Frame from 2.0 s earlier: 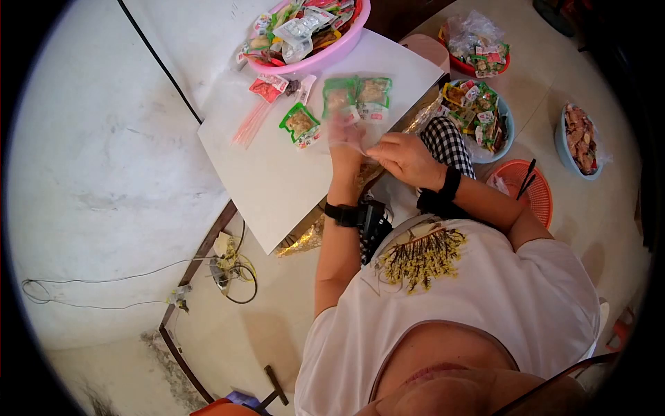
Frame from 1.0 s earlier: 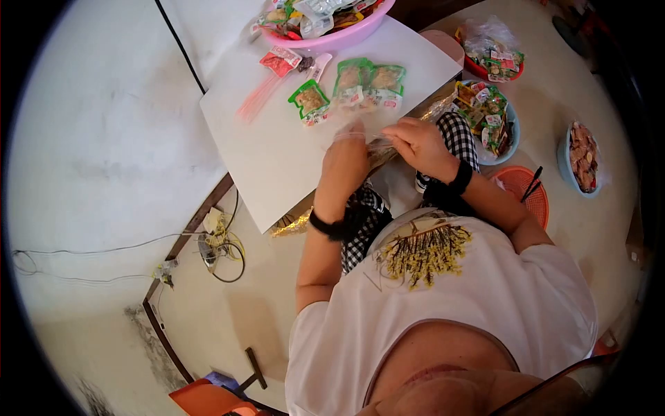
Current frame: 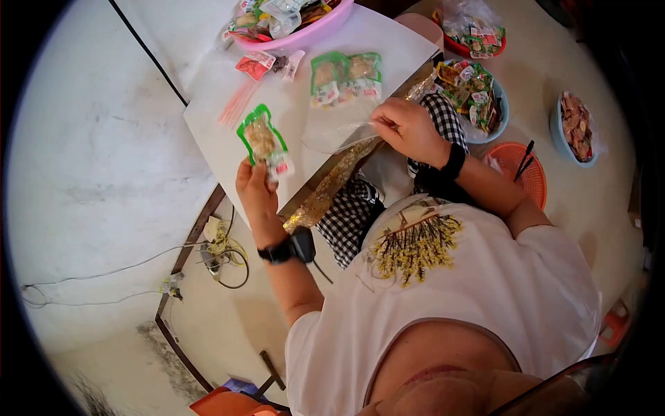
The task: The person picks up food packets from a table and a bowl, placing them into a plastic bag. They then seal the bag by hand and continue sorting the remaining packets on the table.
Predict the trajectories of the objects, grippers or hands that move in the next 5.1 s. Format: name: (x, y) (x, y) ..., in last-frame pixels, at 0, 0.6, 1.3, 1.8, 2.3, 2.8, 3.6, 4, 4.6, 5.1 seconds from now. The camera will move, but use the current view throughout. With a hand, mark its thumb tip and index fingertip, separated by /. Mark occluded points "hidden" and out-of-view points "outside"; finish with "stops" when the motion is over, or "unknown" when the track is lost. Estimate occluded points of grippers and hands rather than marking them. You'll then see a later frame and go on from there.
clear zip plastic bag: (343, 102) (347, 92) (352, 85) (353, 81) (351, 81) (346, 96) (344, 98) (342, 97) (335, 76) (320, 57)
green snack packet: (265, 141) (356, 116) (357, 80) (362, 68) (360, 66) (357, 70) (355, 73) (354, 72) (351, 63) hidden
left hand: (262, 161)/(262, 152) (342, 136)/(346, 121) (355, 95)/(352, 84) (368, 101)/(368, 91) (363, 107)/(347, 85) (335, 144)/(340, 129) (326, 157)/(326, 143) (309, 145)/(308, 140) (290, 112)/(291, 106) (271, 77)/(267, 75)
right hand: (377, 125)/(380, 120) (368, 130)/(369, 124) (370, 134)/(372, 131) (374, 133)/(376, 129) (379, 124)/(380, 119) (385, 143)/(381, 137) (394, 137)/(390, 132) (397, 129)/(390, 123) (384, 75)/(385, 71) (364, 14)/(369, 11)

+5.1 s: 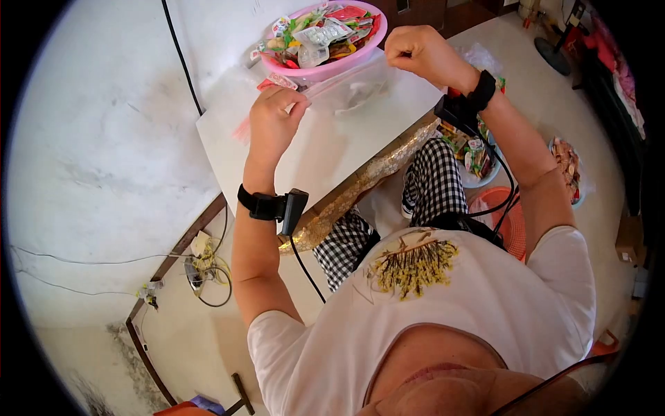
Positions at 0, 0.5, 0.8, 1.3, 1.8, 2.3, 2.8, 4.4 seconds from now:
clear zip plastic bag: (351, 92) (337, 119) (323, 131) (312, 132) (309, 136) (320, 141) (313, 138) (302, 146)
left hand: (305, 101)/(301, 98) (277, 116)/(272, 116) (265, 132)/(263, 124) (252, 139)/(256, 138) (251, 124)/(247, 118) (309, 110)/(304, 106) (267, 143)/(265, 139) (242, 135)/(245, 136)
right hand: (393, 60)/(398, 58) (374, 69)/(379, 66) (356, 85)/(354, 81) (341, 83)/(340, 90) (323, 84)/(316, 88) (318, 96)/(316, 103) (320, 92)/(319, 99) (282, 124)/(286, 113)

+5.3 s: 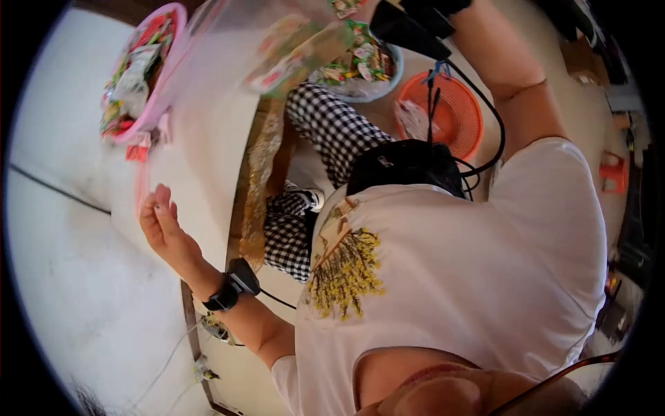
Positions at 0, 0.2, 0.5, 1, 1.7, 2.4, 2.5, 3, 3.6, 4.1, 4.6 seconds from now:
clear zip plastic bag: (363, 95) (397, 82) (435, 70) (425, 96) (418, 101) stops
magenta and white snack packet: (119, 85) (119, 85) (119, 85) (119, 85) (119, 85) (119, 85) (119, 85) (125, 85) (111, 53) (197, 180) (164, 191)

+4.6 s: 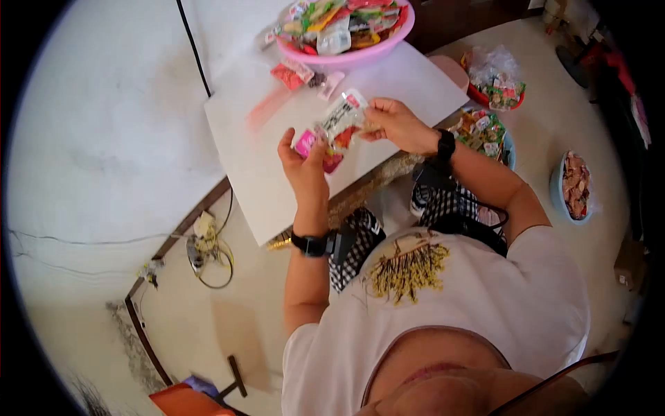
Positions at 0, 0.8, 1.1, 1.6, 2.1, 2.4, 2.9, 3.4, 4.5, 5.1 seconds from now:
magenta and white snack packet: (332, 130) (339, 139) (349, 138) (269, 139) (231, 70) (269, 74) (292, 74) stops
red and white snack packet: hidden hidden hidden hidden (341, 14) (341, 14) (341, 14) (343, 11) (294, 10) (275, 67)
left hand: (317, 140)/(300, 131) (321, 152)/(338, 153) (333, 161)/(325, 149) (259, 141)/(262, 137) (218, 72)/(223, 72) (256, 75)/(258, 74) (277, 74)/(273, 74) (332, 27)/(333, 24) (269, 23)/(272, 24) (267, 81)/(268, 78)
right hand: (365, 113)/(360, 119) (371, 124)/(366, 127) (373, 125)/(369, 129) (386, 116)/(387, 117) stops

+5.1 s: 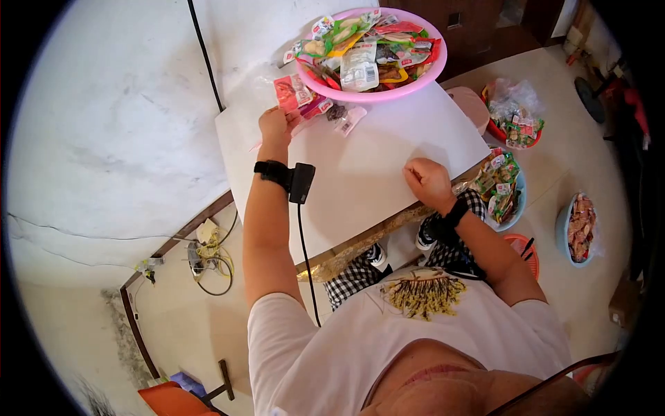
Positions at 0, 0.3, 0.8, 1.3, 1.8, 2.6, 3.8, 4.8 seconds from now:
red and white snack packet: (399, 28) (399, 28) (391, 29) (391, 9) (385, 92) (258, 96) (294, 88) (294, 88)
green snack packet: (308, 49) (308, 49) (308, 49) (308, 49) (308, 49) (308, 49) (309, 48) (299, 131)
left hand: (283, 108)/(284, 104) (299, 108)/(295, 104) (351, 176)/(345, 154) (359, 178)/(348, 153) (340, 160)/(341, 146) (258, 111)/(255, 108) (281, 58)/(274, 59) (265, 135)/(275, 123)
right hand: (407, 172)/(410, 173) (407, 173)/(410, 173) (403, 37)/(408, 32) (389, 10)/(395, 11) (393, 71)/(380, 78) (407, 166)/(407, 152) (410, 167)/(411, 154) (409, 168)/(411, 157)

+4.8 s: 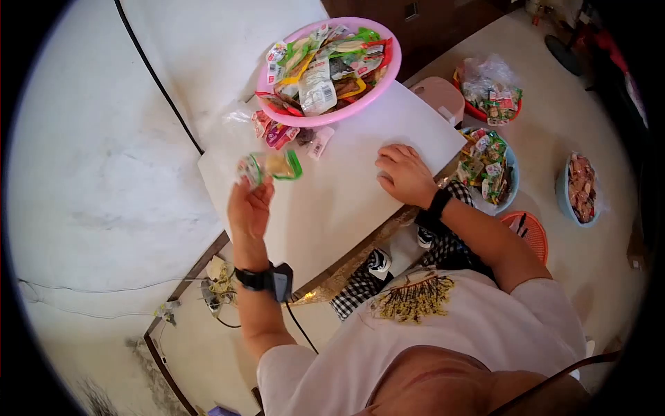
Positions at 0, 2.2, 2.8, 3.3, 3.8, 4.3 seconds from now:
green snack packet: (270, 166) (302, 200) stops
green snack packet: hidden hidden (310, 46) (318, 28) (342, 12) (329, 28)
left hand: (238, 177)/(246, 164) (283, 213)/(264, 203) (282, 213)/(263, 203) unknown
right hand: (383, 178)/(383, 167) (287, 40)/(275, 38) (315, 40)/(316, 27) (317, 25)/(320, 16) (341, 9)/(349, 8) (335, 24)/(345, 17)

